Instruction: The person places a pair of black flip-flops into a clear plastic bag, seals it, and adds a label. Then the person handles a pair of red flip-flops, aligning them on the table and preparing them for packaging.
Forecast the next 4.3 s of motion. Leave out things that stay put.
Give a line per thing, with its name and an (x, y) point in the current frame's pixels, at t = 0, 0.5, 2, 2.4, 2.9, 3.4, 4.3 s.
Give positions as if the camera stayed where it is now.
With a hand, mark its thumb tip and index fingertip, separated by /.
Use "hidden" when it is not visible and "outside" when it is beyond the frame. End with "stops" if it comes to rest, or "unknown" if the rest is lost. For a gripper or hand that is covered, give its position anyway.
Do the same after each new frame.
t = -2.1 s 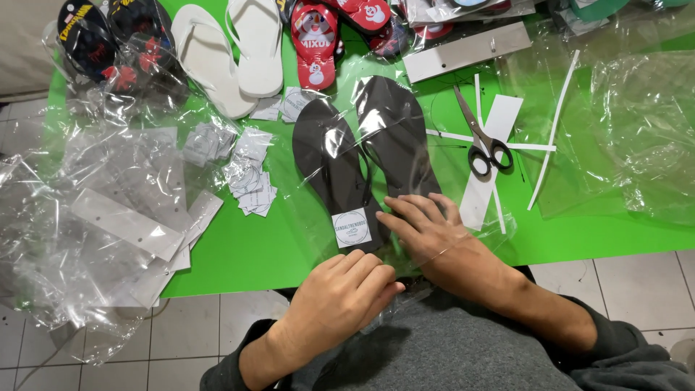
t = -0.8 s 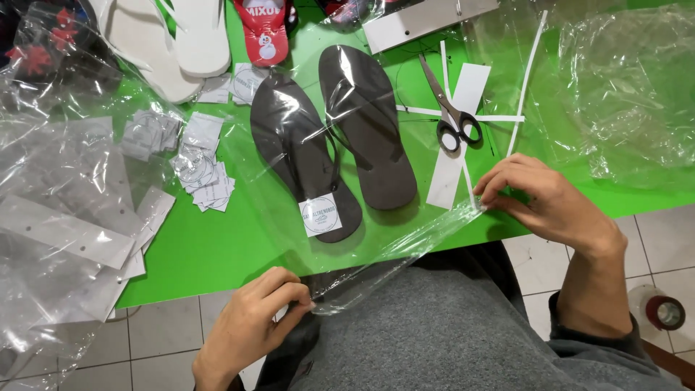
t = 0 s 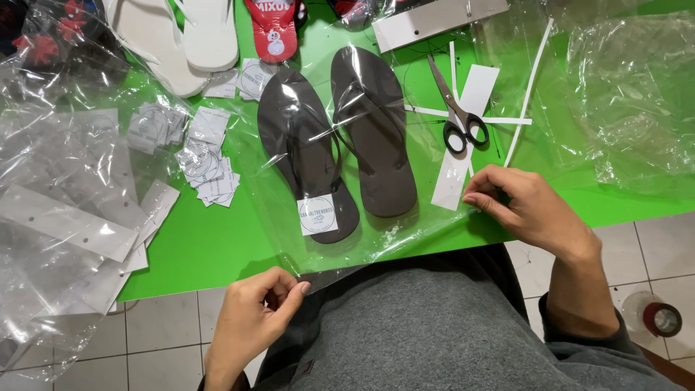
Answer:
left hand: (307, 288)/(296, 303) (310, 284)/(299, 298) (312, 282)/(302, 293) (305, 274)/(293, 295) (327, 281)/(313, 278) (351, 287)/(345, 263) (338, 301)/(312, 294)
right hand: (467, 204)/(468, 198) (469, 201)/(467, 188) (462, 196)/(462, 187) (459, 195)/(463, 185) (448, 211)/(449, 203) (426, 228)/(409, 219) (455, 203)/(457, 190)

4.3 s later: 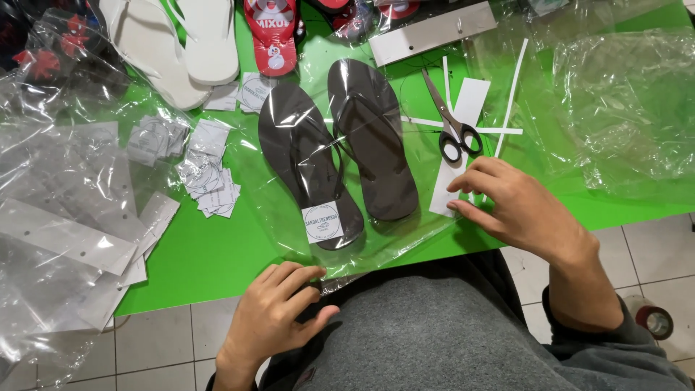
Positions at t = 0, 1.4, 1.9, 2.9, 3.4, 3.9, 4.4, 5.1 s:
black flip-flops in clear bag: (341, 166) (339, 167) (348, 144) outside outside outside stops
red Mixue flip-flop, left foot: (273, 28) (273, 28) (273, 28) (273, 28) (273, 28) (273, 36) (273, 39) (277, 133)
red Mixue flip-flop, right foot: (331, 3) (331, 3) (331, 3) (331, 3) (331, 3) outside outside (329, 54)
left hand: (340, 307)/(314, 301) (261, 210)/(260, 177) (262, 216)/(260, 175) outside outside outside outside (310, 82)/(308, 67)
right hand: (452, 208)/(453, 196) (401, 110)/(405, 118) (428, 71)/(440, 91) outside outside outside (520, 170)/(506, 163) (444, 180)/(436, 169)

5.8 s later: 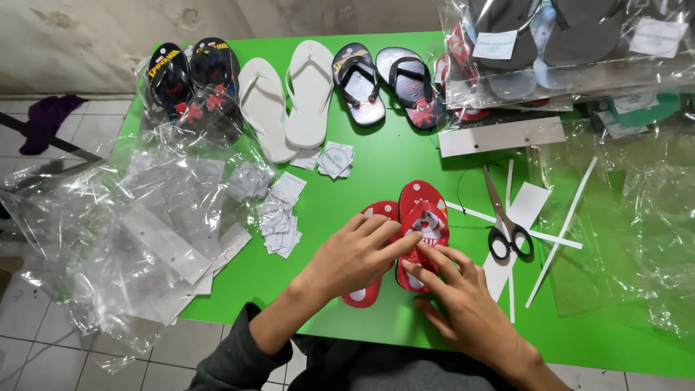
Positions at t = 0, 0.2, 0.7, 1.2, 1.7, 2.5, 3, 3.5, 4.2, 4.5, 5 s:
red Mixue flip-flop, left foot: (367, 255) (372, 255) (376, 258) (381, 265) (384, 266) (379, 267) (379, 266) (379, 269) stops
red Mixue flip-flop, right foot: (421, 235) (427, 238) (433, 248) (423, 256) stops
thin black string tie: (458, 189) (458, 189) (458, 189) (458, 189) (458, 189) (458, 189) (458, 189) (461, 181) (468, 174) (467, 183) (450, 195)
left hand: (392, 247)/(415, 235) (376, 247)/(382, 220) (377, 253)/(374, 221) (381, 251)/(376, 225) (384, 253)/(384, 226) (394, 229)/(385, 213) (393, 217)/(386, 212) stops
right hand: (416, 304)/(405, 264) (418, 304)/(409, 262) (430, 305)/(428, 284) (420, 288)/(423, 248) (425, 289)/(426, 255) (468, 197)/(478, 197) (455, 198)/(468, 206) (457, 199)/(467, 204) (455, 205)/(462, 196) (460, 199)/(464, 195) (454, 196)/(455, 196)

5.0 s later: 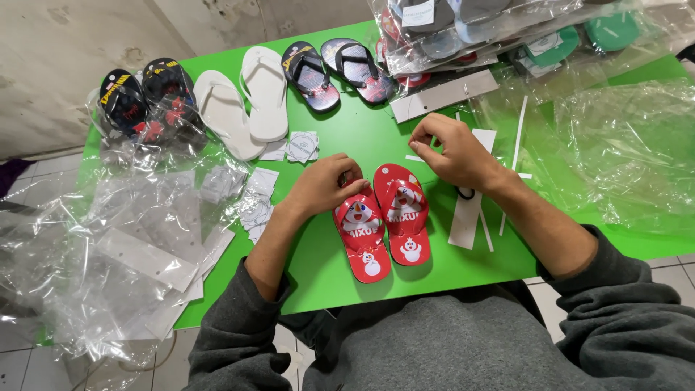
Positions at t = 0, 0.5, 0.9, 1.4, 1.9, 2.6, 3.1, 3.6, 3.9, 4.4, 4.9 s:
thin black string tie: (410, 142) (399, 156) (409, 164) (403, 170) (387, 186) (392, 192) (392, 204) stops
left hand: (365, 183)/(357, 181) (362, 173)/(356, 175) (369, 178)/(367, 172) (381, 187)/(369, 185) (379, 187)/(367, 190) (372, 207)/(364, 200) (374, 213)/(365, 211) (375, 204)/(366, 202) (377, 216)/(371, 207) (372, 213)/(364, 209) (381, 208)/(379, 205)
right hand: (414, 145)/(415, 145) (409, 154)/(408, 153) (420, 158)/(428, 159) (414, 159)/(429, 161) (406, 163)/(409, 156) (414, 182)/(426, 185) (406, 194)/(419, 195) (409, 201)/(420, 201) (411, 199)/(410, 201) (407, 195)/(413, 197) (395, 203)/(398, 200)

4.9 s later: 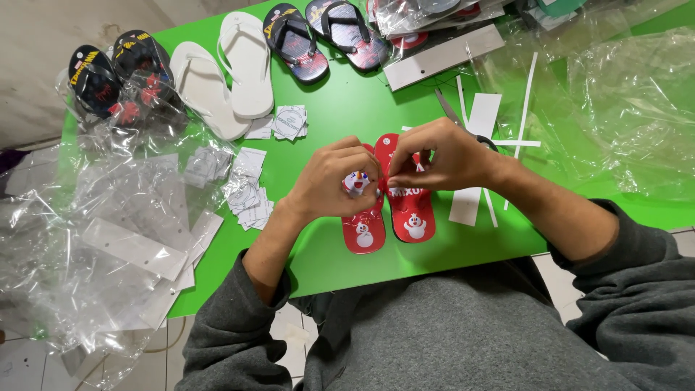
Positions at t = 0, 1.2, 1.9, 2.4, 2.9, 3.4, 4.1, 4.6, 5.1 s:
thin black string tie: (384, 181) (386, 167) (383, 170) (381, 171) (383, 167) (384, 167) (384, 166) (382, 161) (378, 150)
left hand: (375, 186)/(372, 184) (381, 173)/(378, 168) (379, 172)/(369, 169) (379, 174)/(371, 168) (381, 170)/(355, 171) (382, 168)/(350, 168) (375, 168)/(362, 167) (372, 161)/(361, 165) (361, 146)/(351, 154)
right hand: (389, 180)/(392, 178) (389, 166)/(386, 156) (389, 169)/(389, 162) (389, 167)/(389, 165) (390, 167)/(390, 165) (389, 165)/(389, 164) (393, 159)/(394, 155) (394, 156)/(396, 152) (397, 149)/(398, 144)

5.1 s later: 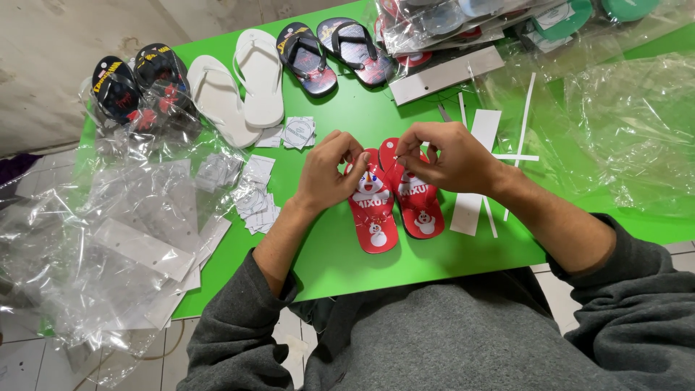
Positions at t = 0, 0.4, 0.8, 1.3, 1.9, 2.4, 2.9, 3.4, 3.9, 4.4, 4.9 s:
thin black string tie: (383, 159) (391, 159) (398, 159) hidden hidden hidden hidden hidden hidden hidden hidden
clear plastic bag with white header: (119, 279) (119, 279) (119, 279) (119, 279) (110, 267) (117, 271) stops
left hand: (366, 154)/(357, 161) (369, 161)/(358, 166) (330, 221)/(323, 226) (201, 291)/(202, 287) (206, 288)/(188, 275) (200, 286)/(200, 275) (216, 275)/(201, 262) (214, 258)/(208, 246) (201, 247)/(202, 250) (198, 255)/(204, 244) (218, 243)/(209, 233)

